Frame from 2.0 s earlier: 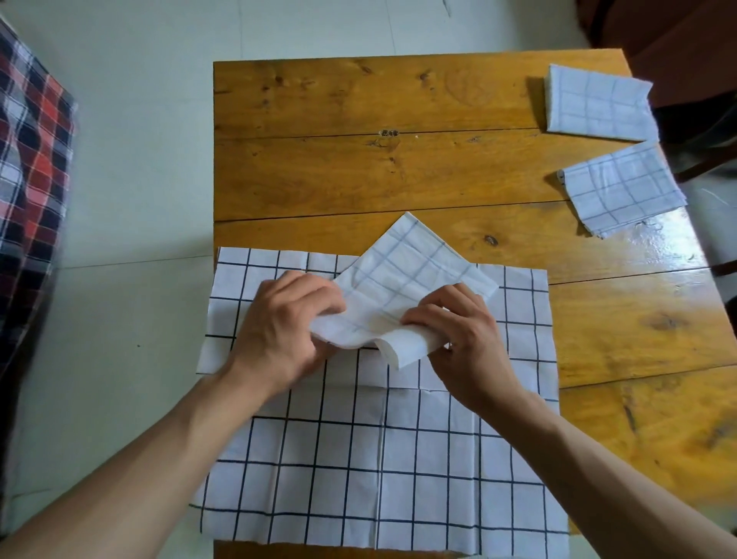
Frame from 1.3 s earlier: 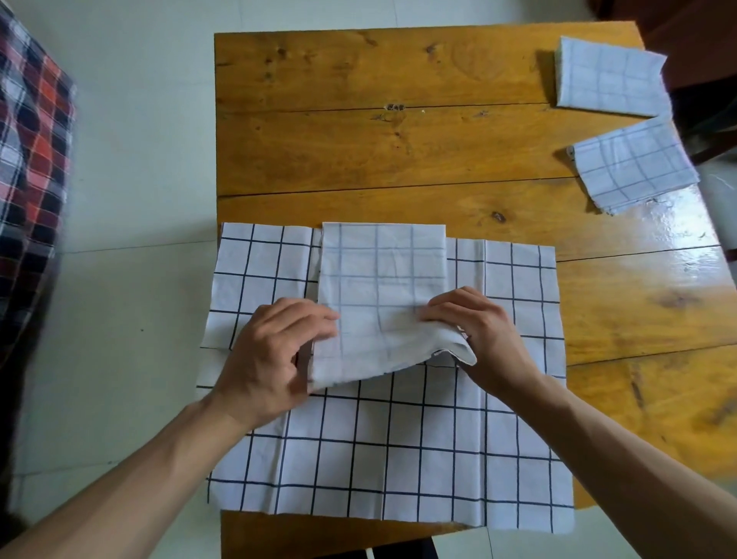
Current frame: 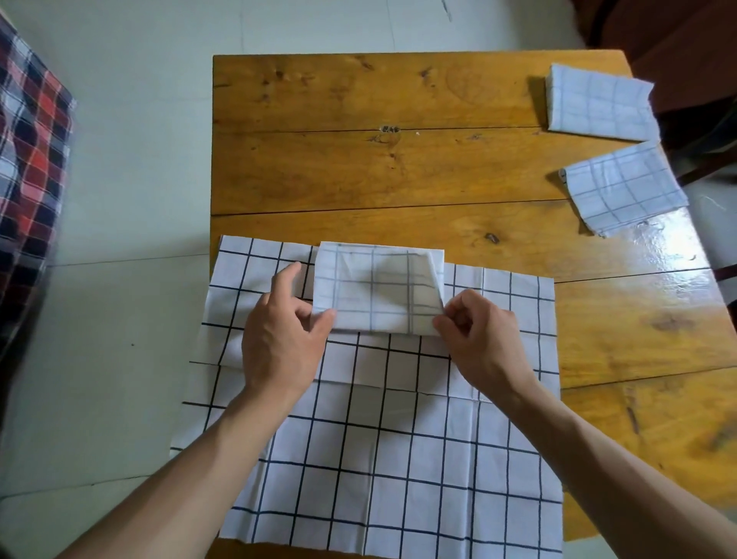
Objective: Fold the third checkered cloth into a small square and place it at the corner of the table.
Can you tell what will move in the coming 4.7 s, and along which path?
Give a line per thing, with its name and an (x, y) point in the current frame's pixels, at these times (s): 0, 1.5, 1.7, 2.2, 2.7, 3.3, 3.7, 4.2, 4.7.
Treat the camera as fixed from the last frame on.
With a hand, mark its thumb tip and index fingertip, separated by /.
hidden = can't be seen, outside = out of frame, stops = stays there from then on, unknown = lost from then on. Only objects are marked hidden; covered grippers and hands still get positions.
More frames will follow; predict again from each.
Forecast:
white checkered cloth: (379, 289) (382, 287) (382, 288) (387, 279) (382, 288) (384, 288) (387, 283) (390, 279) (393, 269)
left hand: (333, 308)/(299, 262) (328, 306)/(321, 308) (327, 306)/(321, 309) (389, 316)/(381, 291) (333, 319)/(329, 286) (316, 320)/(334, 292) (335, 339)/(378, 283) (345, 325)/(373, 293) (367, 290)/(368, 292)
right hand: (439, 316)/(447, 323) (413, 322)/(421, 260) (409, 323)/(426, 253) (401, 323)/(426, 251) (418, 331)/(423, 256) (409, 346)/(402, 275) (405, 352)/(403, 275) (404, 354)/(406, 282) (417, 308)/(411, 286)

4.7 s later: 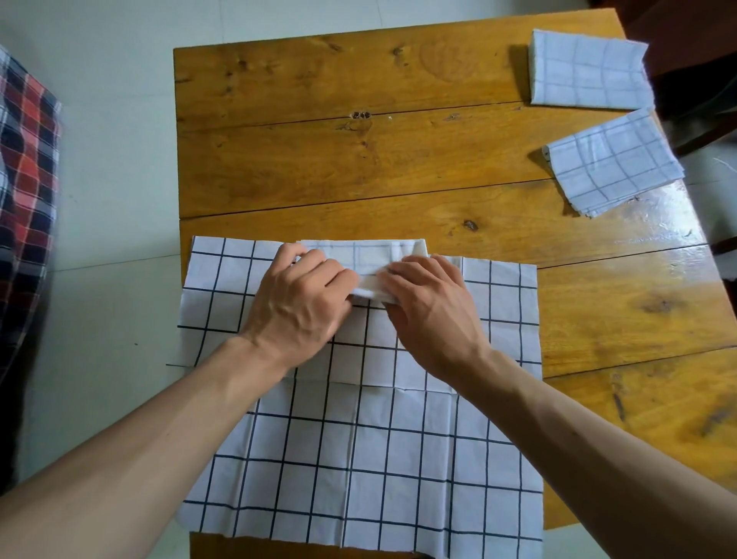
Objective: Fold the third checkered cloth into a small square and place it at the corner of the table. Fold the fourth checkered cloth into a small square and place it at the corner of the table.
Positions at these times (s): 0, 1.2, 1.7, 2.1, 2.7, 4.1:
white checkered cloth: (364, 265) hidden hidden hidden hidden outside

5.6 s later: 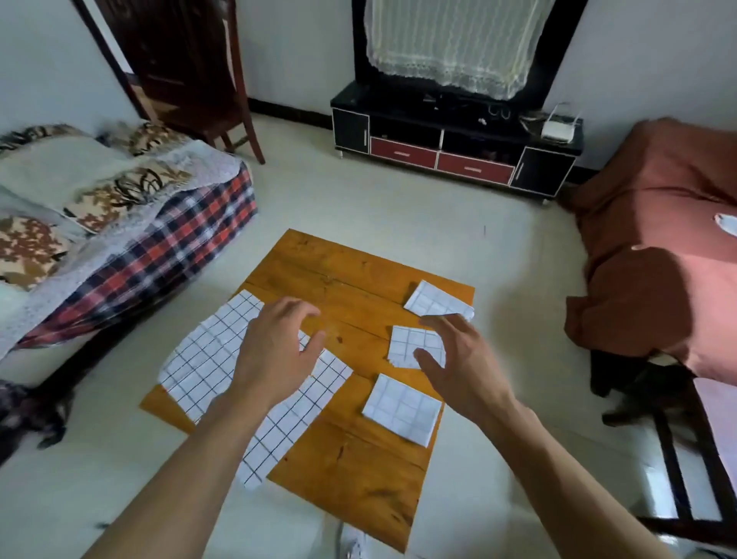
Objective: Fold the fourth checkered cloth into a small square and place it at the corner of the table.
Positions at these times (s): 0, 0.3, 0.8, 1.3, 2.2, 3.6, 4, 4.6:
white checkered cloth: (236, 378) (236, 378) (236, 378) (236, 378) (236, 378) (272, 366) (257, 349) (267, 353)
left hand: (323, 331)/(319, 314) (213, 396)/(203, 371) outside outside (67, 301)/(78, 291) (178, 328)/(208, 322) (170, 329)/(179, 331) (180, 364)/(180, 358)
right hand: (415, 345)/(420, 316) (366, 398)/(366, 356) (120, 459)/(139, 403) (91, 450)/(119, 399) (169, 334)/(195, 317) (189, 383)/(218, 359) (201, 351)/(226, 338) (184, 392)/(188, 383)

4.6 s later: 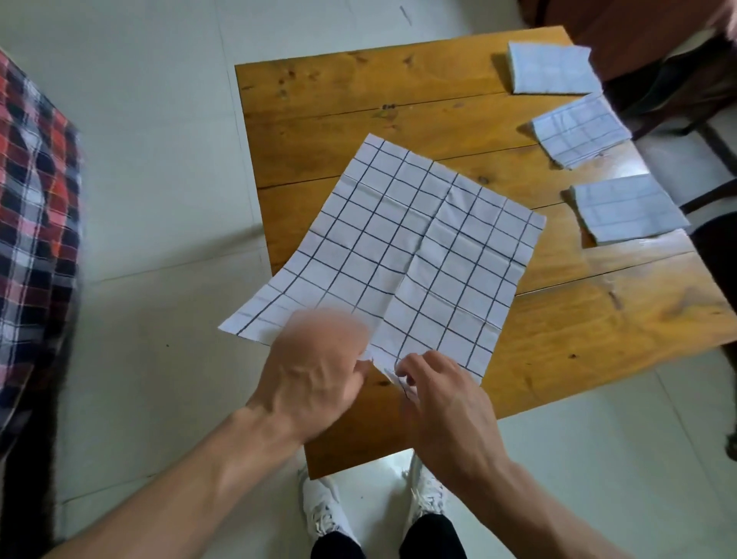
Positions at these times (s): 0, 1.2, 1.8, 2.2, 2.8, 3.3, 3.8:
white checkered cloth: (403, 265) (405, 296) (414, 263) (410, 262) (404, 270) (405, 264) (403, 262)
left hand: (355, 367)/(355, 358) (281, 368)/(277, 373) (334, 199)/(321, 207) (335, 187)/(338, 187) (334, 190)/(319, 171) (313, 241)/(306, 233) (299, 280)/(289, 256)
right hand: (402, 398)/(397, 381) (522, 385)/(519, 381) (506, 238)/(509, 240) (498, 213)/(506, 220) (494, 225)/(506, 217) (502, 270)/(514, 268) (503, 315)/(509, 289)

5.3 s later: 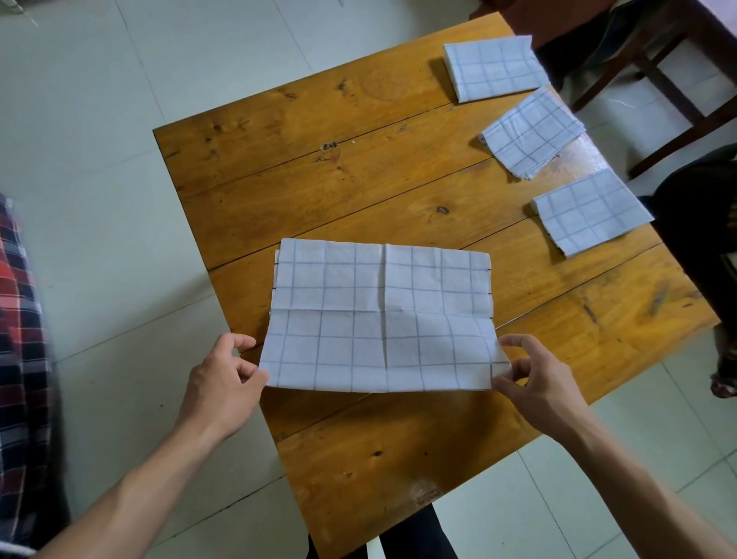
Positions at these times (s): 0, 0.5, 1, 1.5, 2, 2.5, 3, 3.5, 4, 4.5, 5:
white checkered cloth: (382, 318) (383, 319) (383, 314) (395, 318) (396, 319) (380, 296) (383, 302) stops
left hand: (264, 370)/(250, 341) (297, 332)/(284, 309) (358, 359)/(358, 309) (359, 361)/(356, 309) (363, 367)/(361, 310) (348, 333)/(339, 282) (373, 373)/(359, 312) (383, 373)/(376, 315) (364, 374)/(361, 314) (354, 371)/(346, 316) (344, 376)/(345, 315)
right hand: (492, 380)/(500, 339) (470, 327)/(484, 301) (382, 350)/(383, 303) (405, 355)/(418, 303) (400, 364)/(412, 296) (387, 330)/(397, 260) (402, 363)/(414, 297) (413, 364)/(431, 307) (446, 361)/(456, 313) (514, 374)/(482, 319) (375, 353)/(371, 307)

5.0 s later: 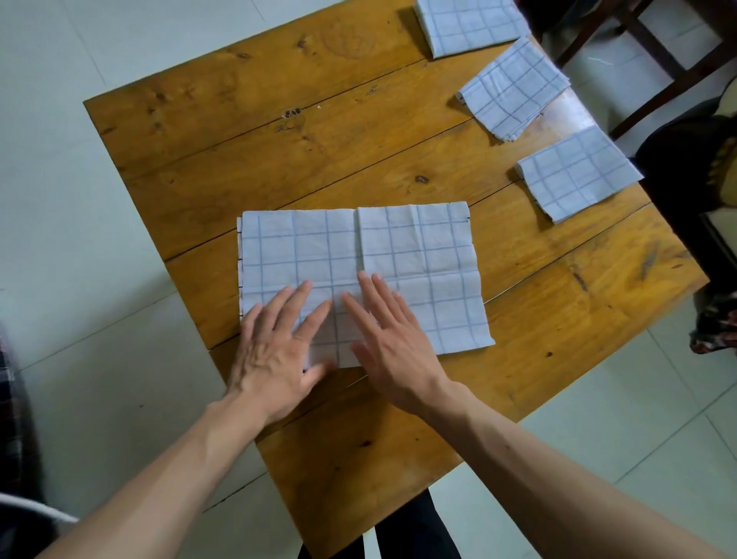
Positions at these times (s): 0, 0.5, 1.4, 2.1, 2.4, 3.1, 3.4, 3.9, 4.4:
white checkered cloth: (360, 286) (362, 286) (361, 283) (360, 280) (378, 257) (327, 288) (334, 280) (342, 285) (345, 296)
left hand: (326, 365)/(322, 300) (265, 364)/(263, 312) (243, 372)/(271, 327) (299, 332)/(297, 327) (296, 339)/(288, 274) (227, 370)/(251, 360) (240, 377)/(264, 362) (267, 317)/(272, 293) (280, 323)/(287, 315)
right hand: (357, 339)/(349, 289) (364, 346)/(364, 293) (350, 349)/(356, 288) (342, 343)/(335, 310) (379, 314)/(357, 301) (376, 335)/(375, 325) (397, 338)/(394, 309) (408, 326)/(406, 300) (410, 323)/(402, 282)

